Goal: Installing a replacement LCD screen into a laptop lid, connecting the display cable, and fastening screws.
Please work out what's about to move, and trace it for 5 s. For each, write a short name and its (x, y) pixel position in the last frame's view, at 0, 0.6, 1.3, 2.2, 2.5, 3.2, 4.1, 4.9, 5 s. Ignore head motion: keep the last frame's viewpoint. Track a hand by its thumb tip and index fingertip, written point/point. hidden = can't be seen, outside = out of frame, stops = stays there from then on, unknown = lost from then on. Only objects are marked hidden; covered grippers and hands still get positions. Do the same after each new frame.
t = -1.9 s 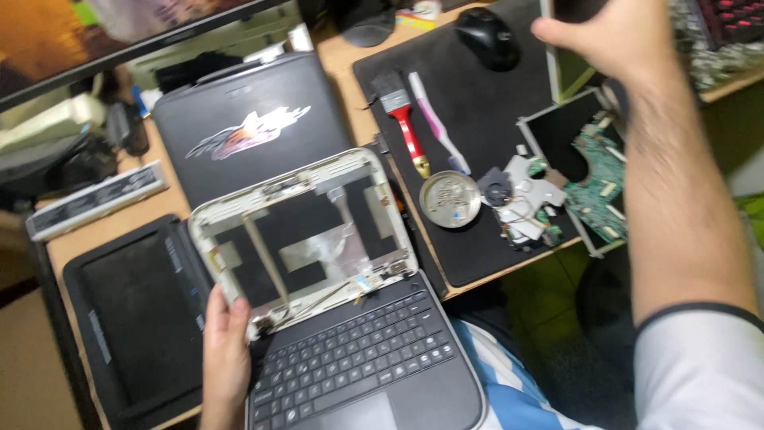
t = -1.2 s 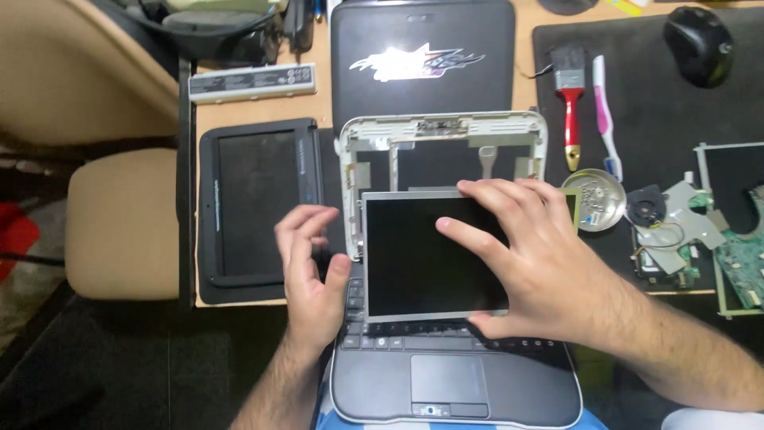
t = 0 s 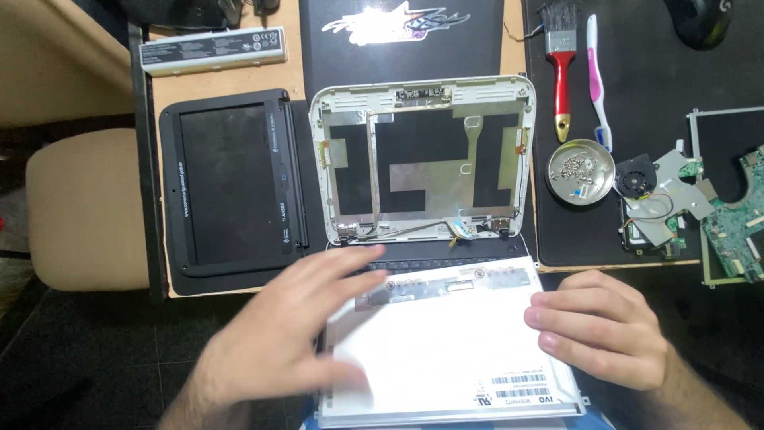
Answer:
silver-framed LCD panel: (444, 344) (445, 318) (439, 316) (437, 313) (438, 318) (439, 319) (440, 317) (444, 312) (445, 310)
display cable with blue-taped connector: (424, 226) (424, 226) (426, 243) (418, 245) (417, 245) (414, 247) (426, 243) (426, 236) (426, 236)
left hand: (365, 369)/(389, 275) (417, 389)/(417, 271) (420, 381)/(420, 272) (438, 375)/(448, 289) (444, 381)/(451, 283) (448, 381)/(455, 283) (446, 380)/(454, 282) (435, 364)/(439, 288) (427, 347)/(435, 285)
right hand: (525, 364)/(536, 332) (524, 281)/(505, 266) (464, 268)/(466, 269) (451, 263)/(440, 263) (450, 264)/(436, 260) (451, 265)/(430, 261) (461, 278)/(452, 248) (495, 293)/(468, 270) (523, 287)/(501, 274)

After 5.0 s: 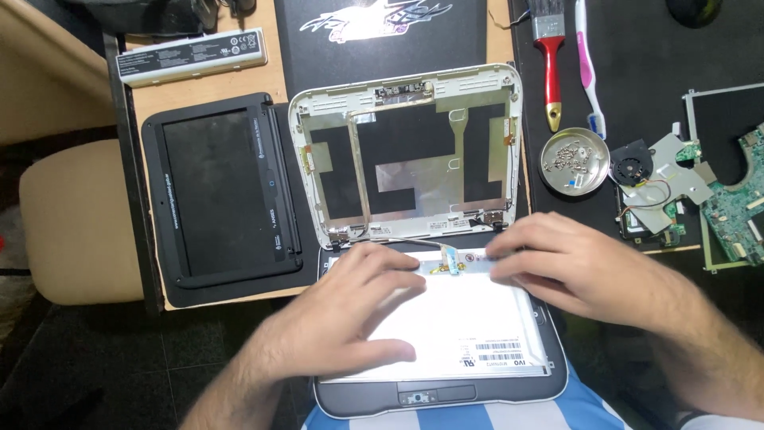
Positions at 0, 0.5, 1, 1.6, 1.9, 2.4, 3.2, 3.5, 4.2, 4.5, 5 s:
silver-framed LCD panel: (434, 313) (428, 311) (426, 313) (427, 315) (430, 315) (424, 228) (407, 164) (409, 160) (415, 162) stops
left hand: (416, 353)/(424, 288) (307, 298)/(349, 297) (316, 318)/(335, 304) (315, 335)/(330, 306) (318, 334)/(333, 301) (313, 265)/(319, 246) (310, 212)/(311, 189) (316, 210)/(313, 185) (319, 209)/(308, 174) (318, 210)/(308, 172) (337, 233)/(305, 170)
right hand: (513, 285)/(490, 272) (532, 297)/(499, 287) (524, 292)/(506, 281) (522, 295)/(507, 282) (524, 294)/(508, 278) (529, 222)/(518, 229) (501, 165)/(512, 112) (505, 157)/(514, 105) (504, 162)/(513, 114) stops

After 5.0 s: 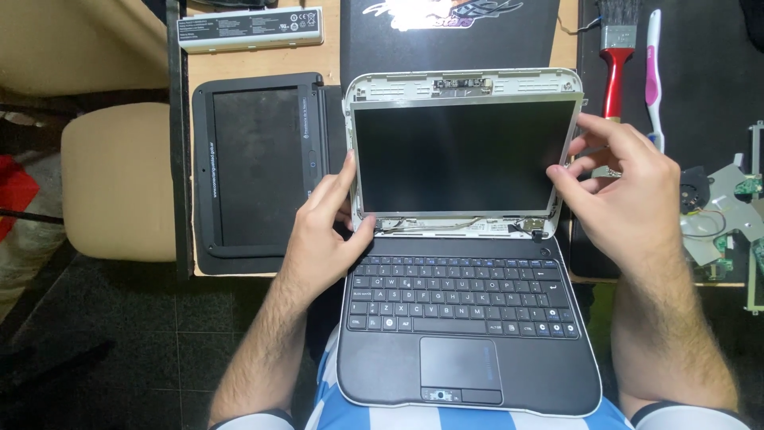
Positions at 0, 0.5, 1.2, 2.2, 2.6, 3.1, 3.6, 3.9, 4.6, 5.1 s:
left hand: (373, 219)/(352, 152) (366, 215)/(352, 153) (367, 214)/(357, 150) (361, 210)/(355, 152) (361, 202)/(359, 134) (360, 200)/(346, 129) (347, 210)/(335, 143) (355, 211)/(349, 149) (357, 206)/(347, 150) (363, 214)/(345, 156)
right hand: (554, 169)/(572, 122) (556, 169)/(571, 120) (558, 169)/(573, 117) (555, 168)/(568, 112) (548, 171)/(573, 112) (553, 151)/(563, 83) (564, 188)/(579, 116) (559, 214)/(590, 138) (555, 211)/(584, 140) (541, 218)/(571, 145)

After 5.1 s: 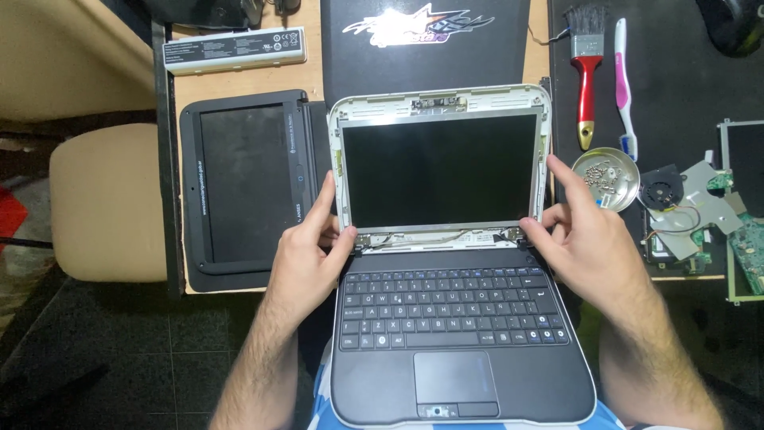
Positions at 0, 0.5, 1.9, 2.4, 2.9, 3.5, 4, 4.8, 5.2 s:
silver-framed LCD panel: (439, 172) (439, 224) stops
open laptop with black keyboard: (441, 257) (444, 306) (443, 299) stops
orange-handled screwdriver: hidden (536, 150) (528, 131) (663, 173) (677, 202) (696, 203) (676, 182) (679, 184) (577, 196)
tiny silver screw: hidden hidden hidden hidden hidden hidden hidden (633, 177) (514, 203)
left hand: (351, 230)/(330, 173) (361, 278)/(345, 223) (487, 247)/(507, 204) (494, 239)/(512, 188) (505, 236)/(504, 182) (502, 244)/(507, 199) (503, 240)/(512, 200) (505, 236)/(511, 198) (512, 216)/(514, 187)
right hand: (526, 226)/(551, 154) (527, 277)/(535, 210) (525, 153)/(535, 118) (664, 165)/(682, 113) (660, 204)/(683, 187) (679, 196)/(716, 184) (660, 181)/(685, 172) (662, 181)/(696, 169) (563, 200)/(587, 180)

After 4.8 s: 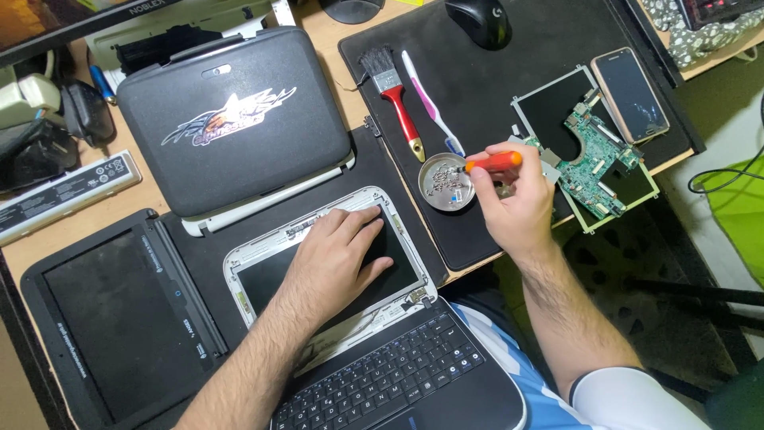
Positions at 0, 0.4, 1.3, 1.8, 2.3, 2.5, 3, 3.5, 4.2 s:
orange-handled screwdriver: (487, 164) (421, 203) (416, 210) (411, 214) (411, 217) (414, 214) (415, 211) (414, 214) (407, 188)
tiny silver screw: (455, 171) (377, 229) (373, 233) (373, 232) (374, 231) (371, 231) (374, 227) (375, 229) (380, 203)
left hand: (387, 259)/(379, 224) (382, 240)/(372, 216) (365, 235)/(369, 230) (365, 237)/(369, 231) (367, 235)/(371, 229) (368, 236)/(371, 224) (372, 233)/(372, 225) (370, 232)/(371, 227) (380, 246)/(381, 215)
right hand: (476, 166)/(491, 148) (412, 211)/(423, 187) (405, 219)/(416, 194) (397, 222)/(410, 200) (397, 225)/(408, 202) (400, 221)/(412, 199) (404, 217)/(418, 195) (398, 222)/(411, 197) (397, 190)/(407, 152)

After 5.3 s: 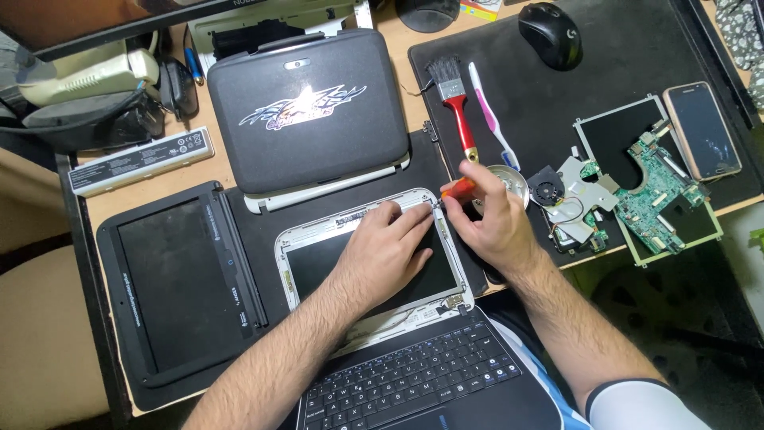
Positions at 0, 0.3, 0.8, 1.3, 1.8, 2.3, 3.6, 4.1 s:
orange-handled screwdriver: (456, 190) (447, 186) (441, 191) (447, 186) (443, 189) (442, 189) (535, 168) (545, 164)
right hand: (447, 195)/(460, 162) (441, 190)/(438, 162) (432, 193)/(434, 175) (435, 188)/(447, 171) (431, 190)/(436, 176) (432, 193)/(439, 177) (516, 169)/(565, 142) (531, 166)/(564, 142)

